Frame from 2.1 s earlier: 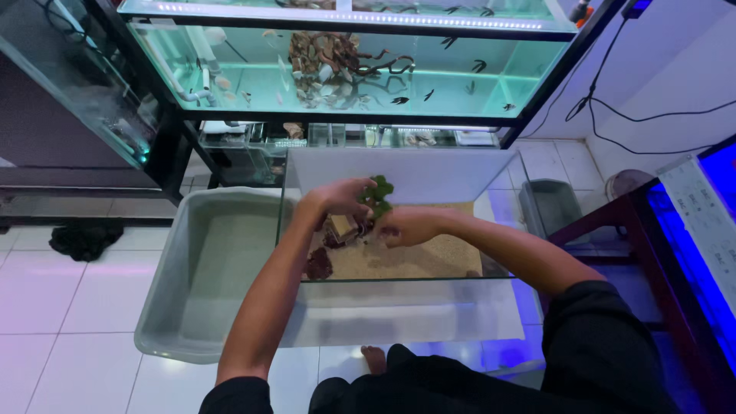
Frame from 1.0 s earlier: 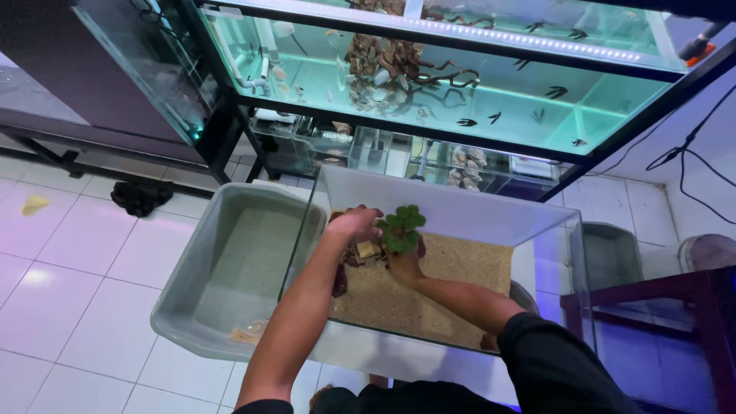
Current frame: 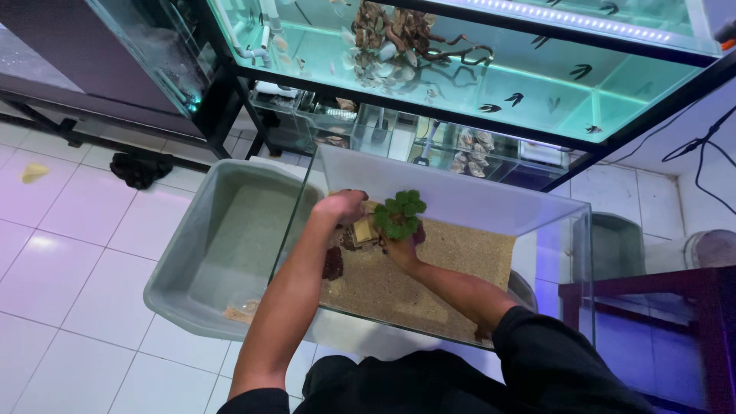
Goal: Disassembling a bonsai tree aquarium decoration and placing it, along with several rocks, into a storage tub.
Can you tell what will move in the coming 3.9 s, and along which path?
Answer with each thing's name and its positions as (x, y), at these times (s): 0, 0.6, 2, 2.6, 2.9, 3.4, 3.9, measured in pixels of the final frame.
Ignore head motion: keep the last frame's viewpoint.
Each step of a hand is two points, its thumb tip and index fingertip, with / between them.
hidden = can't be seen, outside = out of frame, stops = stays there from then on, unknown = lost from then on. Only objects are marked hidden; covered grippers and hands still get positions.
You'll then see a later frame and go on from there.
bonsai tree decoration with miniature wooden house and rock base: (382, 228) (381, 227) (382, 231) (385, 230) (382, 234) (391, 240) (419, 249)
left hand: (363, 215)/(366, 203) (355, 211)/(363, 201) (354, 214)/(363, 202) (359, 216)/(362, 207) (360, 220)/(366, 206) (363, 215)/(374, 206) (396, 203)/(407, 206)
right hand: (379, 222)/(382, 218) (378, 229)/(381, 226) (381, 234)/(386, 213) (378, 233)/(381, 218) (381, 234)/(384, 223) (394, 227)/(400, 224) (429, 236)/(437, 244)

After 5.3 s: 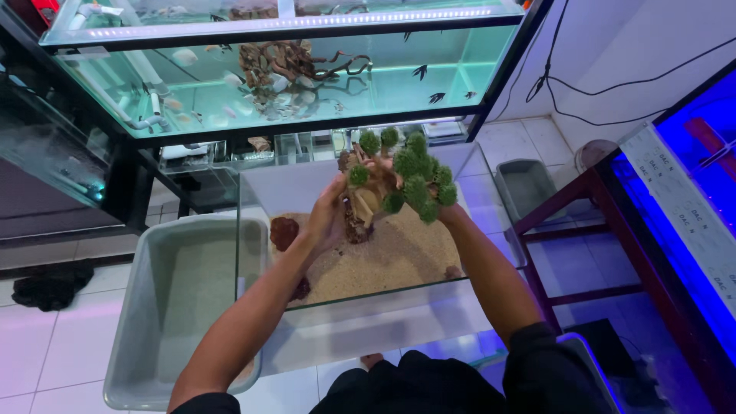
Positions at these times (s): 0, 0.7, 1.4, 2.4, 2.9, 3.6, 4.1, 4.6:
bonsai tree decoration with miniature wooden house and rock base: (379, 190) (377, 218) (384, 206) (411, 174) (402, 180) (410, 173) (404, 179) (404, 179)
left hand: (343, 177)/(358, 172) (362, 201)/(372, 210) (344, 197)/(368, 212) (365, 216)/(382, 198) (369, 222)/(381, 209) (385, 237)/(373, 178) (390, 239)/(371, 188) (391, 253)/(372, 203)
right hand: (386, 203)/(374, 170) (374, 217)/(365, 182) (387, 185)/(397, 208) (413, 163)/(420, 170) (402, 173)/(416, 183) (411, 168)/(427, 174) (403, 176)/(418, 173) (403, 179)/(418, 177)

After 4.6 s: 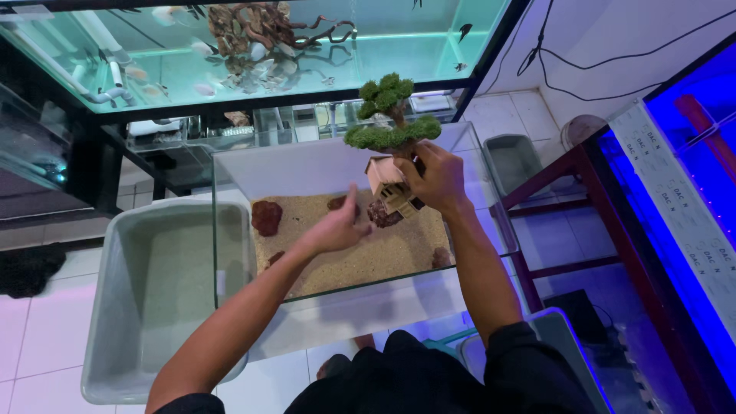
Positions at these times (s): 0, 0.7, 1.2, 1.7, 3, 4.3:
bonsai tree decoration with miniature wooden house and rock base: (394, 161) (399, 159) (389, 176) (388, 204) (370, 204) (410, 167)
left hand: (381, 239)/(361, 185) (380, 212)/(357, 165) (379, 254)/(372, 198) (346, 277)/(331, 275) (359, 286)/(366, 277) (359, 209)/(363, 166)
right hand: (394, 161)/(409, 158) (396, 156)/(412, 155) (394, 158)/(405, 172) (400, 195)/(405, 189) (365, 204)/(375, 197) (427, 152)/(416, 156)

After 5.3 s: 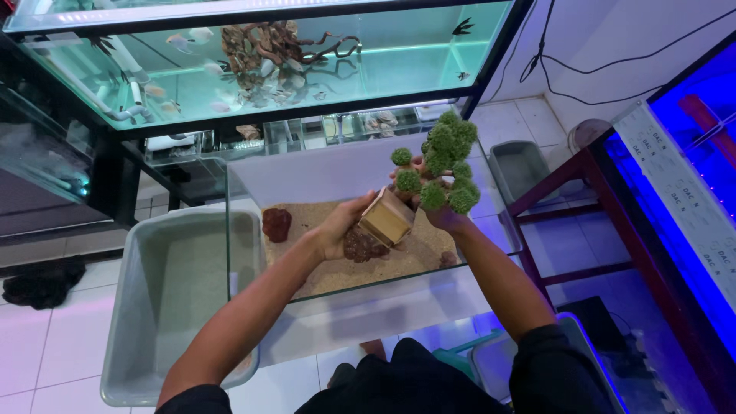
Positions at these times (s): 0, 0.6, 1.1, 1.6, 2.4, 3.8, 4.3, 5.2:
bonsai tree decoration with miniature wooden house and rock base: (403, 204) (399, 180) (399, 177) (417, 187) (408, 213) (402, 184) (386, 174) (395, 154)
left hand: (376, 191)/(403, 212) (363, 181)/(377, 184) (362, 178)/(348, 152) (386, 217)/(356, 151) (376, 224)/(339, 180) (372, 206)/(377, 188) (353, 189)/(384, 206) (316, 157)/(375, 171)
right hand: (412, 173)/(396, 168) (404, 169)/(400, 155) (405, 171)/(390, 159) (405, 186)/(395, 165) (398, 223)/(384, 218) (419, 166)/(419, 139) (388, 161)/(385, 155) (400, 143)/(403, 165)

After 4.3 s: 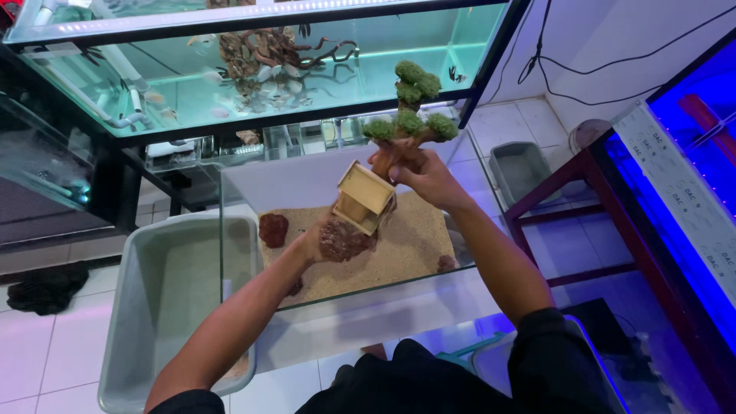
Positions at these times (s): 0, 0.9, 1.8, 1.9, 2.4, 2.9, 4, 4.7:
bonsai tree decoration with miniature wooden house and rock base: (379, 179) (388, 160) (380, 167) (379, 167) (379, 180) (389, 192) (383, 176) (385, 175)
left hand: (347, 194)/(378, 211) (309, 164)/(369, 177) (327, 172)/(344, 184) (326, 169)/(343, 183) (338, 182)/(342, 188) (342, 199)/(350, 169) (344, 209)/(354, 231) (339, 196)/(348, 211)
right hand: (380, 168)/(377, 161) (391, 149)/(396, 171) (387, 177)/(384, 168) (395, 162)/(382, 161) (393, 187)/(382, 185) (388, 175)/(374, 183) (384, 167)/(409, 190) (394, 169)/(405, 195)

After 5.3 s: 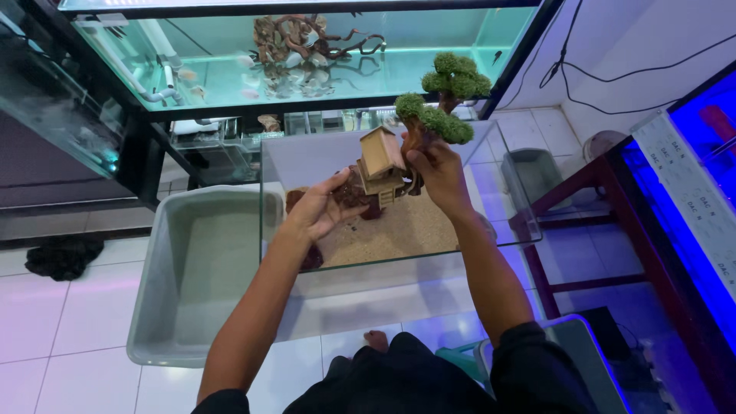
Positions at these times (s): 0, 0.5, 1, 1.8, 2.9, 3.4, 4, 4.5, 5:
bonsai tree decoration with miniature wooden house and rock base: (398, 153) (367, 162) (360, 177) (499, 230) (474, 350) (541, 405) outside (602, 408) (565, 359)
left hand: (347, 169)/(358, 175) (313, 180)/(324, 192) (301, 191)/(313, 203) (434, 216)/(441, 232) (417, 343)/(431, 345) (482, 388)/(491, 389) (563, 408)/(562, 413) (553, 379)/(550, 378) (536, 347)/(544, 352)
right hand: (399, 149)/(408, 163) (379, 172)/(378, 154) (377, 183)/(378, 167) (506, 239)/(507, 233) (481, 360)/(480, 353) outside/(545, 406) outside outside/(614, 411) (577, 357)/(574, 374)

